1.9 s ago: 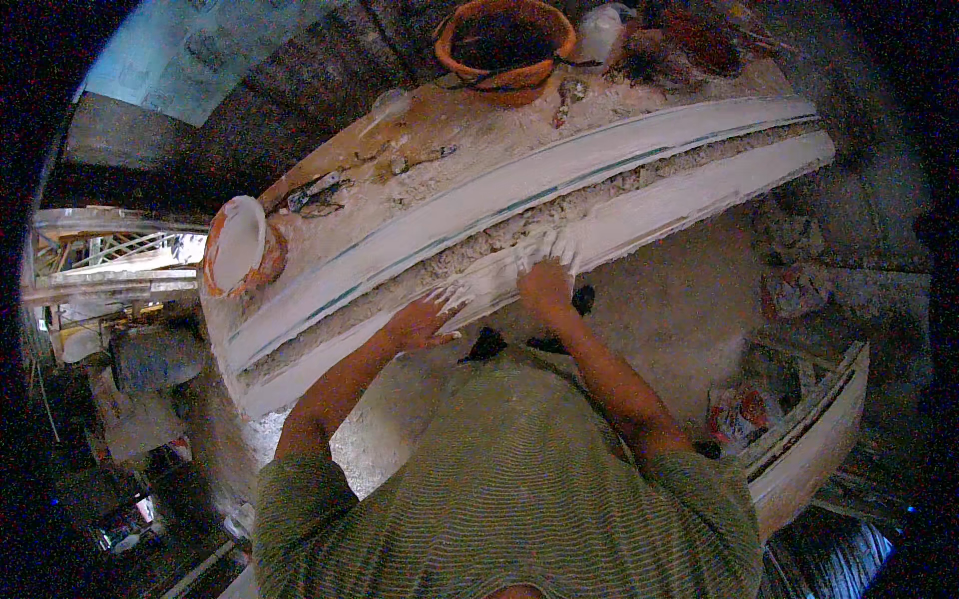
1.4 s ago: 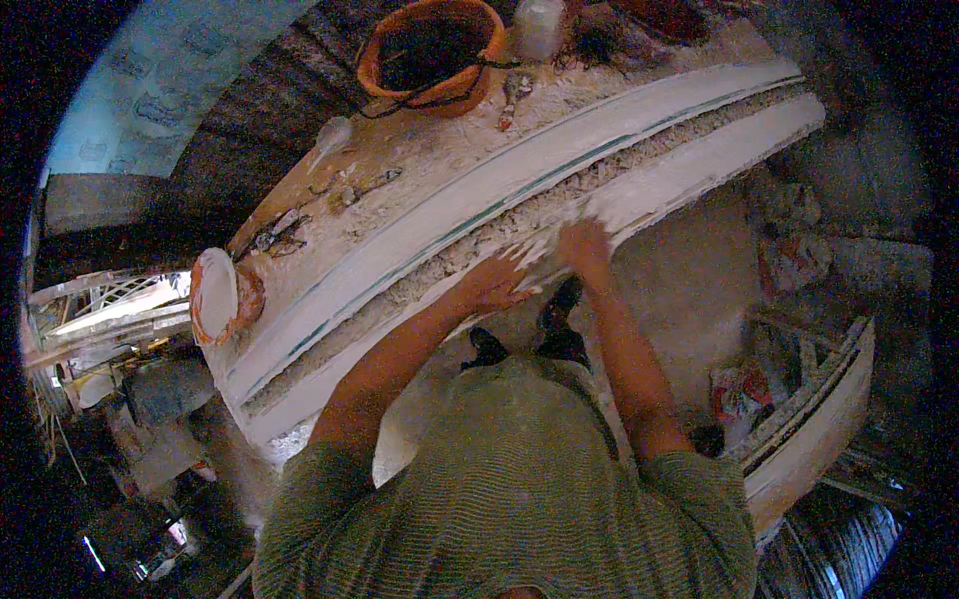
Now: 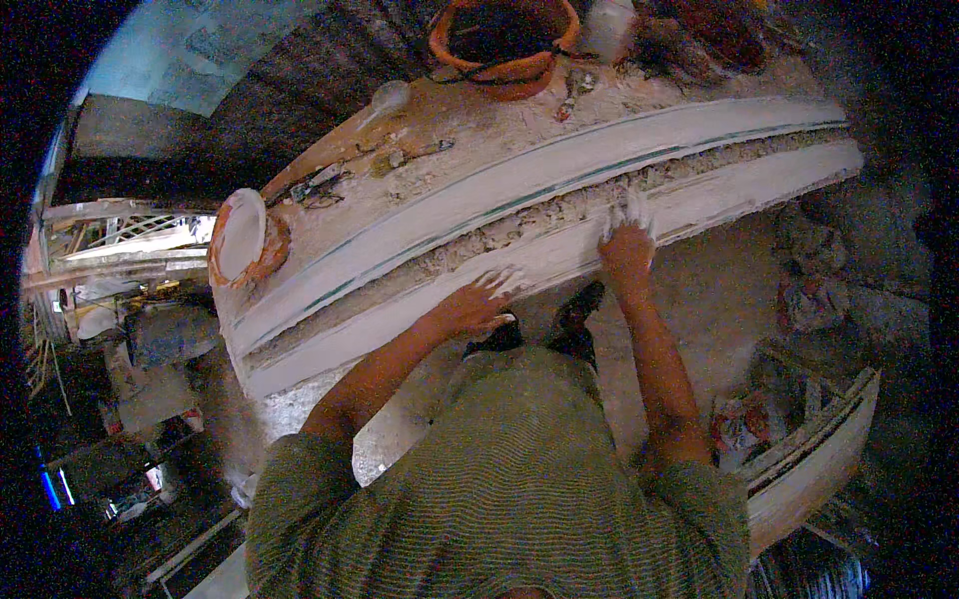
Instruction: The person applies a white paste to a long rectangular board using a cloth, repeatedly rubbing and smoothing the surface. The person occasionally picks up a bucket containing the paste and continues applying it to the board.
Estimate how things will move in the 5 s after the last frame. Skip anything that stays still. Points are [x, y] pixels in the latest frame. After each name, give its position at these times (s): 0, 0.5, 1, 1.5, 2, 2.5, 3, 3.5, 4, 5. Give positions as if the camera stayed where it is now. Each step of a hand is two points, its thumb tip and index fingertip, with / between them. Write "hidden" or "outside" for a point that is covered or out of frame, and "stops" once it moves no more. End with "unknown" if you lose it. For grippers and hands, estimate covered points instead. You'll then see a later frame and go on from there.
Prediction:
white paste-soaked cloth: [628, 217] [640, 228] [731, 205] [644, 228] [700, 211] [621, 247] [586, 242] [716, 194] [707, 194] [584, 260]
left hand: [511, 320]/[520, 286] [477, 304]/[476, 265] [539, 286]/[546, 248] [626, 255]/[627, 232] [614, 273]/[613, 250] [517, 302]/[514, 272] [528, 294]/[531, 267] [582, 274]/[587, 244] [652, 257]/[647, 227] [508, 312]/[510, 291]
right hand: [605, 239]/[620, 236] [632, 211]/[631, 209] [739, 189]/[726, 184] [631, 248]/[644, 237] [685, 232]/[698, 223] [602, 274]/[614, 263] [565, 267]/[582, 260] [694, 204]/[697, 204] [691, 209]/[704, 208] [559, 284]/[579, 251]

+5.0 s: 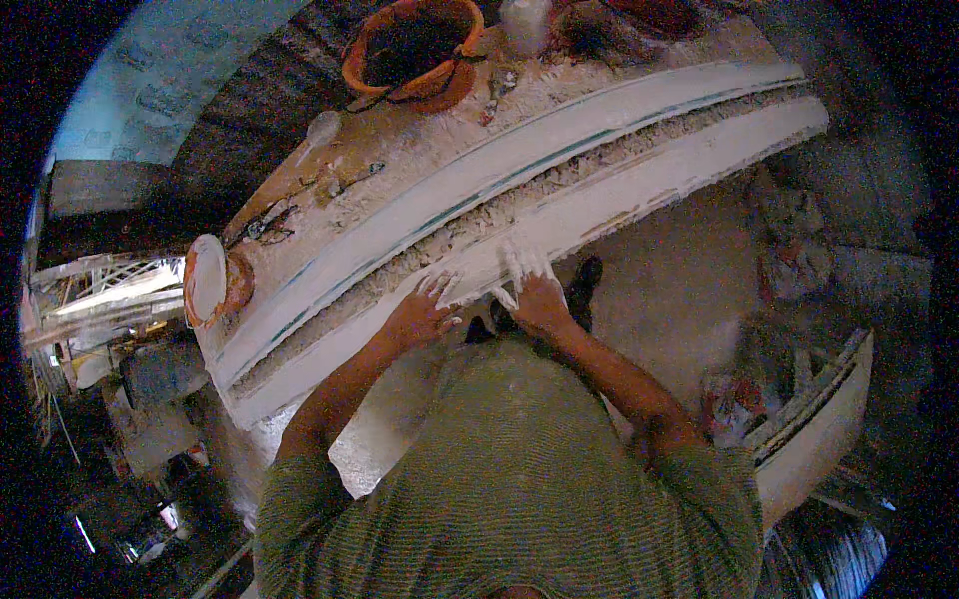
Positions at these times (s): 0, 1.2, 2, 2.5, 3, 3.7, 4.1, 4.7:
white paste-soaked cloth: [524, 262] [721, 172] [757, 151] [796, 127] [710, 173] [735, 136] [660, 159] [735, 140]
left hand: [457, 322]/[458, 301] [672, 201]/[667, 182] [702, 184]/[691, 173] [767, 142]/[758, 131] [653, 210]/[641, 190] [590, 234]/[574, 206] [628, 217]/[623, 189] [697, 185]/[686, 165]
right hand: [500, 290]/[519, 253] [706, 175]/[709, 176] [741, 159]/[740, 164] [776, 139]/[779, 140] [692, 177]/[708, 167] [723, 156]/[731, 158] [656, 180]/[660, 180] [734, 148]/[736, 144]

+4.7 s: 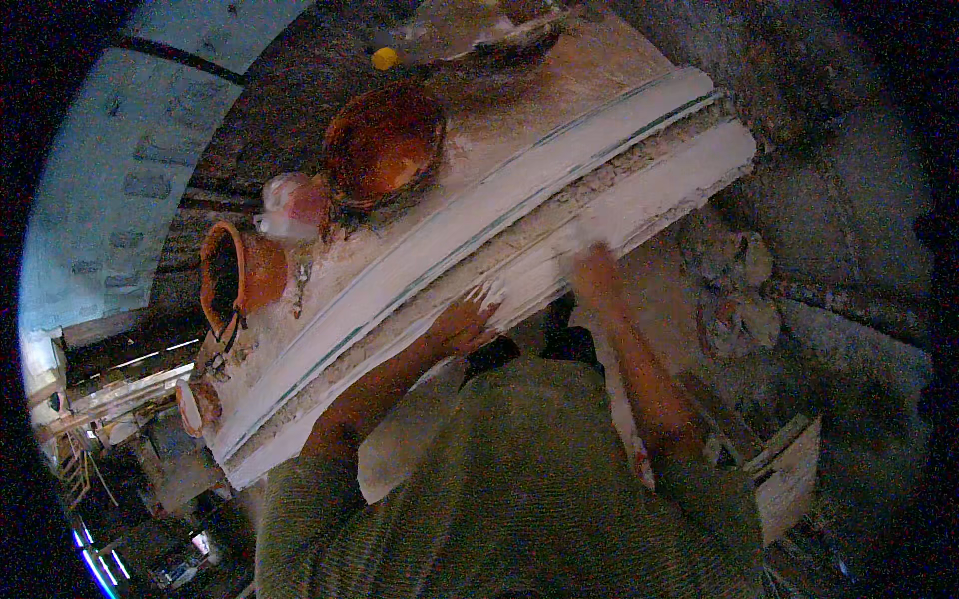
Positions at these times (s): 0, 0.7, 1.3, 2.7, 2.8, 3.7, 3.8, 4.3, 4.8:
white paste-soaked cloth: [586, 238] [679, 183] [646, 187] [751, 145] [732, 160] [445, 252] [451, 222] [596, 134] [377, 325]
left hand: [496, 333]/[495, 303] [616, 272]/[612, 239] [443, 360]/[438, 328] [744, 185]/[739, 159] [724, 210]/[722, 181] [423, 387]/[412, 356] [424, 382]/[411, 349] [417, 403]/[392, 385] [359, 403]/[348, 386]
right hand: [579, 252]/[590, 240] [645, 213]/[655, 206] [631, 220]/[641, 211] [732, 176]/[738, 172] [717, 186]/[725, 182] [424, 289]/[438, 262] [432, 254]/[448, 236] [589, 163]/[596, 150] [369, 362]/[379, 338]

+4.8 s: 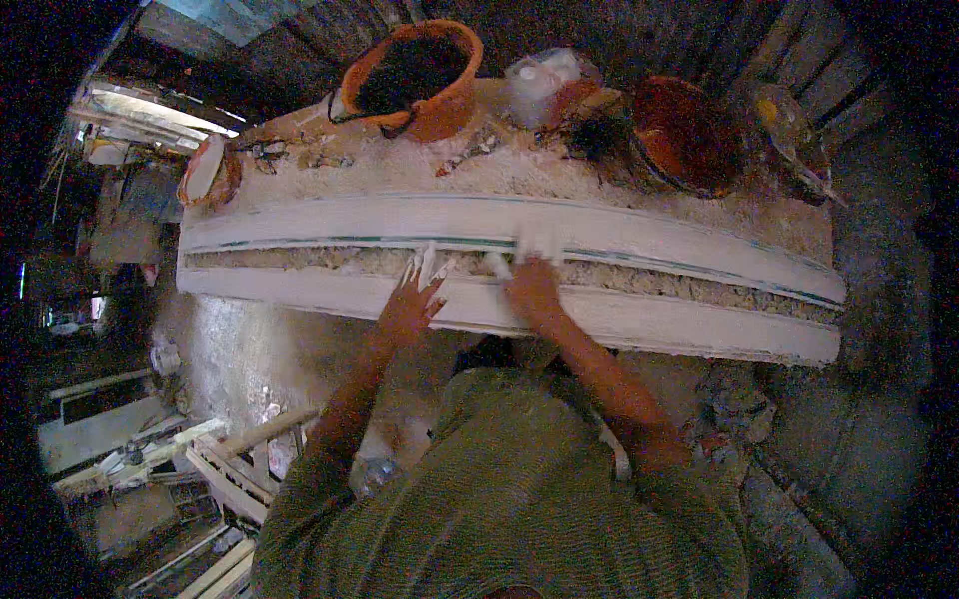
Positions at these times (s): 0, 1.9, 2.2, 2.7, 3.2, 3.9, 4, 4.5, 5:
white paste-soaked cloth: [535, 247] [669, 344] [745, 340] [735, 343] [791, 344] [743, 343] [737, 341] [750, 343] [807, 318]
left hand: [441, 301]/[440, 275] [549, 336]/[563, 322] [689, 347]/[702, 335] [702, 342]/[703, 327] [769, 335]/[772, 323] [716, 340]/[714, 325] [725, 342]/[723, 327] [744, 337]/[746, 328] [770, 324]/[769, 311]
right hand: [498, 273]/[520, 258] [636, 330]/[645, 340] [721, 331]/[726, 332] [720, 349]/[722, 347] [771, 348]/[775, 350] [731, 339]/[738, 342] [727, 341]/[732, 348] [754, 332]/[748, 336] [786, 321]/[794, 326]

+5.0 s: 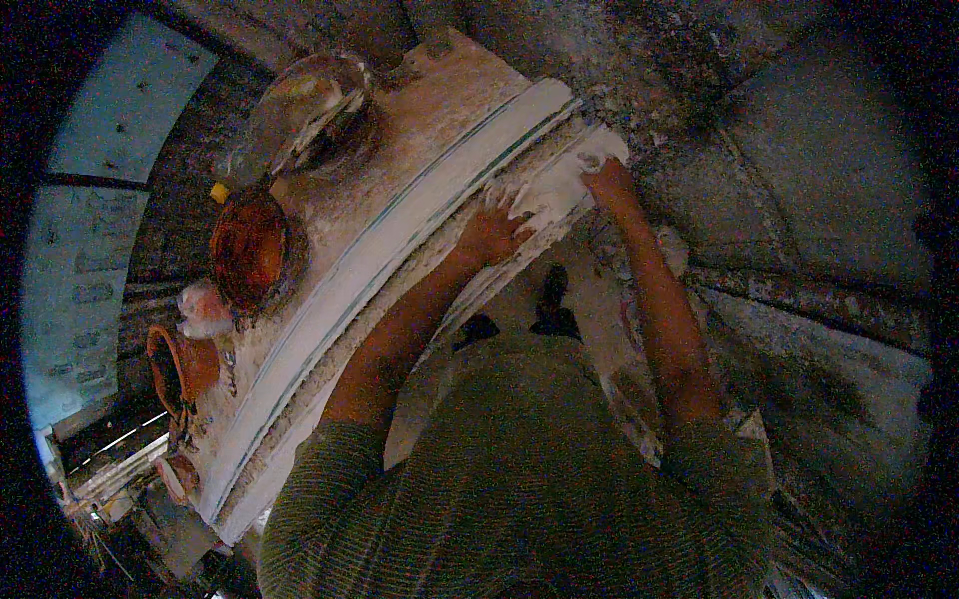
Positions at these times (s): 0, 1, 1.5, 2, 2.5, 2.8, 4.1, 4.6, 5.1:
white paste-soaked cloth: [602, 151] [594, 173] [549, 223] [578, 191] [622, 150] [602, 204] hidden [639, 209] [601, 233]
left hand: [529, 235]/[527, 215] [516, 263]/[516, 243] [518, 256]/[518, 238] [544, 222]/[545, 204] [556, 216]/[551, 197] [579, 234]/[577, 210] [417, 408]/[397, 376] [446, 392]/[427, 359] [442, 410]/[422, 377]
right hand: [579, 183]/[599, 171] [573, 201]/[580, 190] [536, 257]/[542, 257] [551, 219]/[559, 211] [606, 175]/[615, 171] [576, 229]/[592, 222] unknown

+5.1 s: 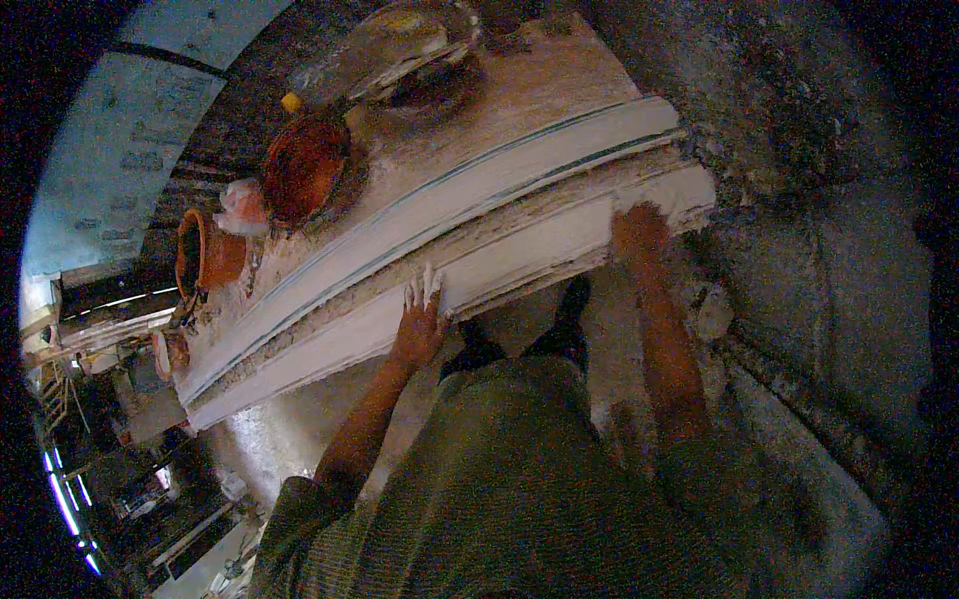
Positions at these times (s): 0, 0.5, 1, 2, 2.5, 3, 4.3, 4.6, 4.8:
white paste-soaked cloth: [637, 196] [463, 271] [686, 178] [456, 290] [364, 322] [595, 201] [496, 274] [454, 290] [521, 283]
left hand: [447, 315]/[438, 276] [415, 329]/[422, 299] [569, 265]/[575, 231] [362, 365]/[367, 341] [347, 363]/[354, 345] [442, 313]/[450, 280] [384, 341]/[394, 320] [395, 335]/[409, 315] [427, 320]/[440, 300]
right hand: [610, 225]/[630, 223] [440, 306]/[464, 287] [657, 196]/[671, 197] [435, 319]/[462, 302] [344, 349]/[365, 335] [560, 228]/[580, 224] [451, 293]/[481, 274] [429, 308]/[438, 285] [497, 290]/[511, 274]

